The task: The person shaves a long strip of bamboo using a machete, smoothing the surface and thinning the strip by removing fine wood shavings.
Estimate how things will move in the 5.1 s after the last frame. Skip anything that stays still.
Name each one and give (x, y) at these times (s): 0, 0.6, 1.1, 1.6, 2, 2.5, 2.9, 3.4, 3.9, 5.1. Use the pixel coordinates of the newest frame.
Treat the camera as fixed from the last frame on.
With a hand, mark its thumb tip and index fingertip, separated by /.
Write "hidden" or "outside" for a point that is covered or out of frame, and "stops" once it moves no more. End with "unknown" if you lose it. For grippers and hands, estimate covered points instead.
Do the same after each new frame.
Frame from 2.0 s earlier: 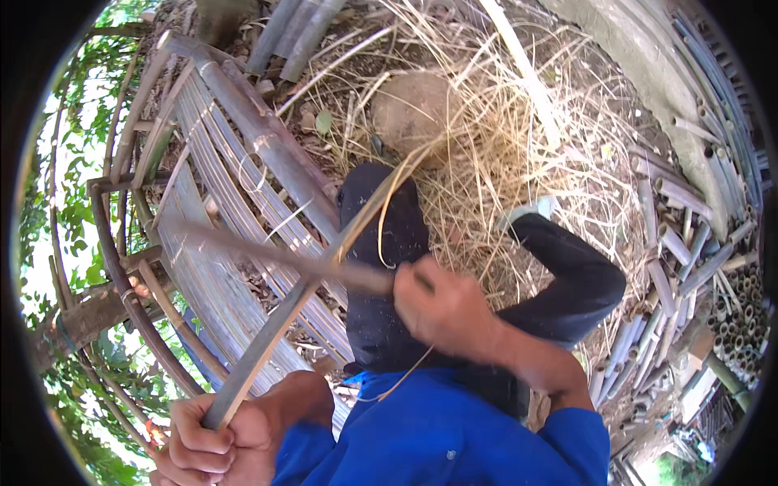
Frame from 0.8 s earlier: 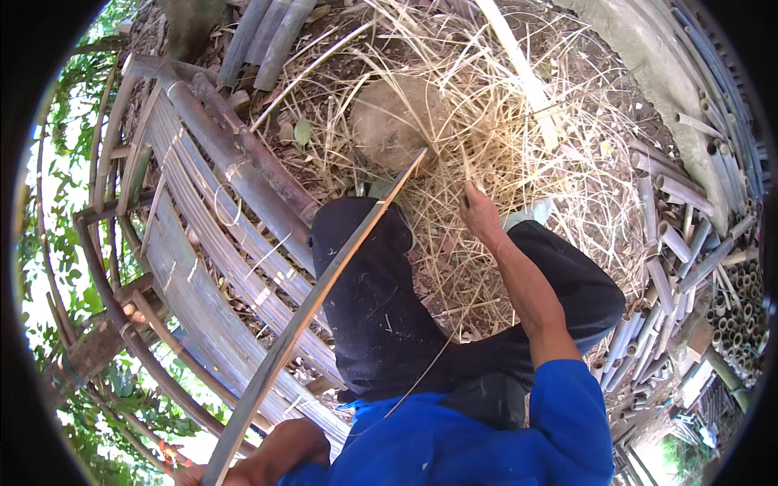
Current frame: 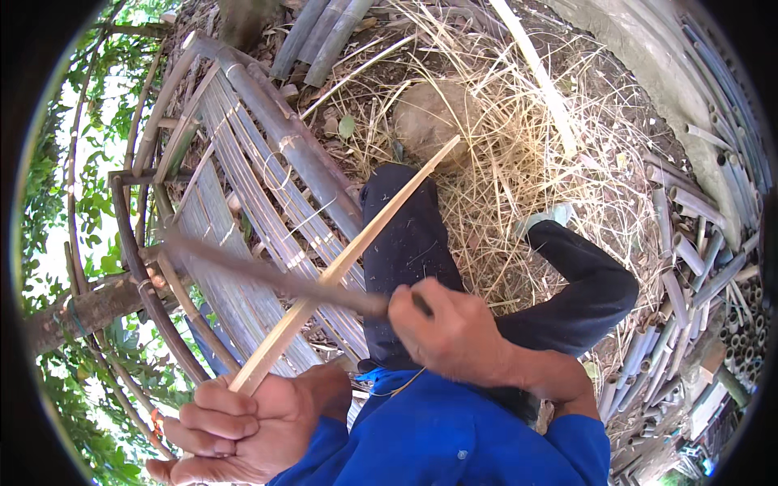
machete: (292, 284) (381, 212) (435, 151) (466, 159) (270, 330) (360, 230) (370, 197) (475, 151) (415, 175) (549, 115)
long bamboo strip: (344, 264) (349, 252) (367, 236) (347, 250) (364, 262) (352, 268) (362, 253) (374, 239) (373, 243) outside
left hand: outside/(155, 468) (184, 477)/(163, 458) (177, 472)/(142, 463) outside/(156, 462) outside/(216, 477) (214, 470)/(238, 463) outside/(223, 482) outside/(204, 480) outside/(213, 477) (462, 62)/(459, 48)
right hand: (403, 307)/(401, 291) (441, 238)/(446, 231) (466, 193)/(469, 186) (480, 201)/(488, 196) (410, 323)/(409, 304) (435, 274)/(440, 261) (448, 228)/(455, 220) (493, 188)/(498, 184) (448, 210)/(457, 206) (549, 180)/(558, 179)

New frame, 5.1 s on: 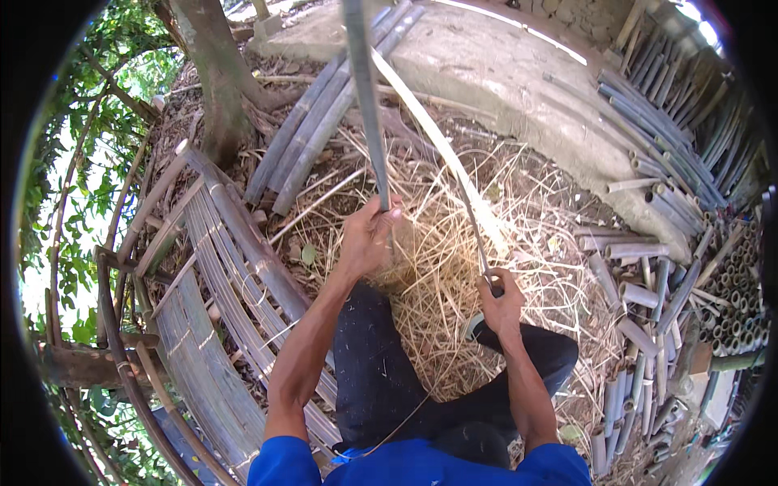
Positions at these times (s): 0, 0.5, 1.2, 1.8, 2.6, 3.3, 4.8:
machete: (475, 231) (481, 209) (390, 279) (529, 199) (496, 239) (486, 244) (535, 225)
long bamboo strip: (371, 122) (362, 115) (465, 172) (490, 256) (458, 257) (451, 261) (427, 336)
left hand: (400, 208)/(399, 197) (335, 237)/(326, 210) (405, 321)/(410, 308) (379, 388)/(388, 380) (376, 390)/(384, 381) (383, 393)/(383, 370) (330, 422)/(340, 396)
right hand: (481, 283)/(489, 280) (487, 267)/(491, 278) (419, 330)/(454, 315) (534, 237)/(536, 256) (503, 281)/(526, 293) (500, 278)/(525, 287) (515, 246)/(504, 259)

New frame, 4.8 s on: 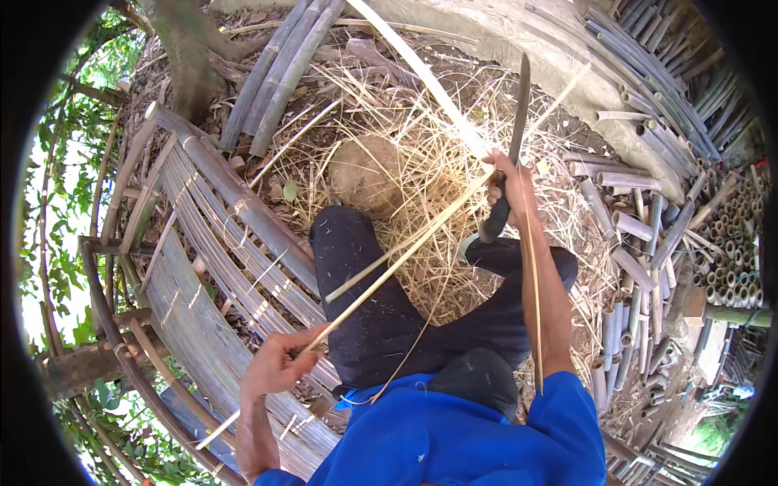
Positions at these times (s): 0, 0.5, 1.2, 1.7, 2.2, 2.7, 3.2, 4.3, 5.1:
machete: (518, 131) (458, 147) (454, 164) (389, 188) (314, 188) (323, 184) (440, 156) (341, 214) (449, 158)
long bamboo strip: (413, 249) (290, 285) (203, 232) (291, 206) (330, 188) (338, 181) (334, 175) (362, 201) (359, 182)
left hand: (320, 359)/(327, 328) (281, 314)/(286, 275) (97, 326)/(121, 255) (124, 355)/(127, 234) (166, 312)/(187, 235) (158, 306)/(211, 245) (118, 273)/(178, 249) (215, 368)/(257, 282) (174, 305)/(222, 258)
right hand: (499, 152)/(488, 168) (425, 173)/(419, 196) (462, 225)/(460, 209) (412, 225)/(424, 218) (381, 236)/(390, 230) (399, 224)/(403, 217) (448, 187)/(450, 186) (409, 238)/(414, 231) (458, 185)/(460, 184)

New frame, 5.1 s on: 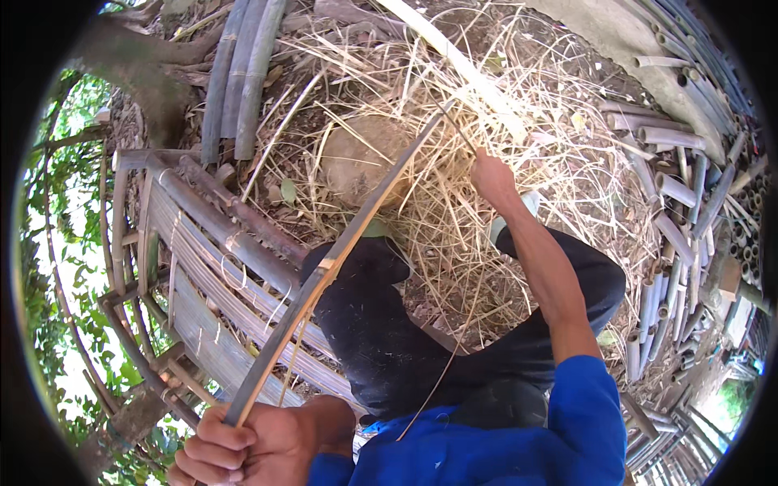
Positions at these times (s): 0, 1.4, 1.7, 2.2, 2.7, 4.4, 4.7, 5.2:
machete: (459, 130) (471, 141) (435, 129) (328, 291) (426, 161) (478, 158) (445, 200) (372, 249)
long bamboo strip: (326, 270) (353, 267) (313, 279) (363, 343) (375, 272) (378, 357) (243, 381) (258, 395)
left hand: outside outside outside outside outside outside/(341, 414) unknown
right hand: (476, 165)/(478, 162) (482, 181)/(483, 172) (466, 171)/(472, 168) (429, 315)/(432, 308) (458, 196)/(463, 193) (488, 207)/(497, 197) (461, 230)/(473, 224) (419, 299)/(422, 274)

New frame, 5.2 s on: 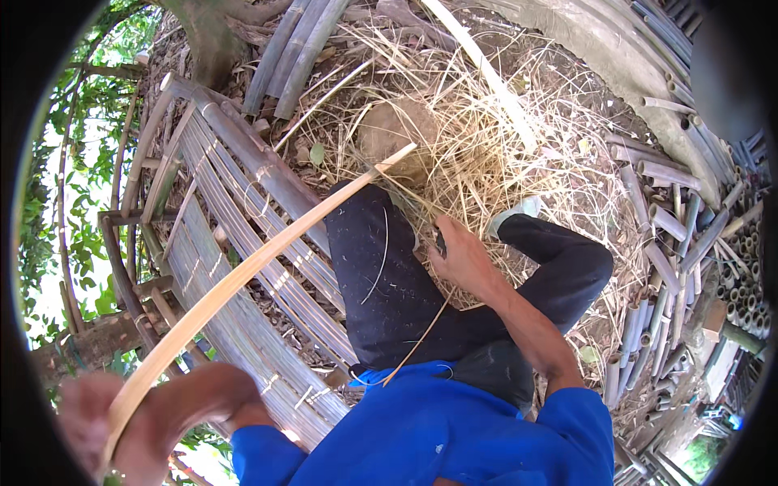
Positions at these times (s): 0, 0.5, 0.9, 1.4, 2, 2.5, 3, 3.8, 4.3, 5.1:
machete: (404, 190) (395, 191) (370, 175) (377, 185) (374, 201) (384, 176) (406, 173) (414, 174) (407, 178) (355, 201)
long bamboo strip: (305, 219) (304, 247) (333, 240) (337, 237) (341, 235) (344, 242) (342, 238) (352, 235) (339, 232) (343, 238)
right hand: (435, 243)/(441, 221) (429, 244)/(442, 228) (403, 218)/(419, 210) (423, 221)/(435, 211) (406, 222)/(417, 211) (422, 206)/(433, 198) (430, 205)/(441, 201) (432, 204)/(443, 201) (427, 206)/(436, 198) (406, 228)/(410, 222)

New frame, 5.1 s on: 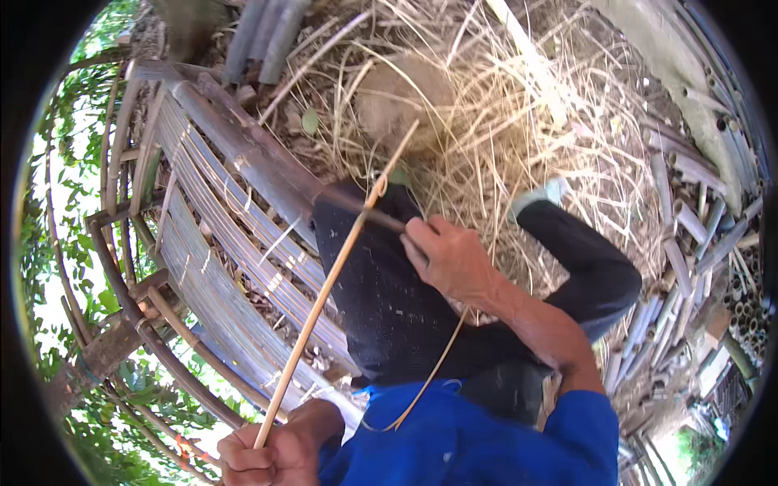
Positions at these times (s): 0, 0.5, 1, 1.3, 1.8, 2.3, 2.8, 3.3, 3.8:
machete: (346, 204) (427, 141) (291, 269) (323, 204) (385, 149) (438, 152) (343, 214) (305, 255) (423, 137)
long bamboo strip: (331, 279) (322, 271) (329, 273) (324, 277) (337, 269) (311, 271) (331, 279) (331, 281) (340, 261)
right hand: (411, 238)/(417, 231) (453, 176)/(457, 173) (396, 281)/(403, 275) (406, 250)/(413, 246) (429, 204)/(434, 196) (460, 194)/(468, 189) (395, 259)/(407, 255) (410, 246)/(415, 240) (444, 173)/(447, 167)

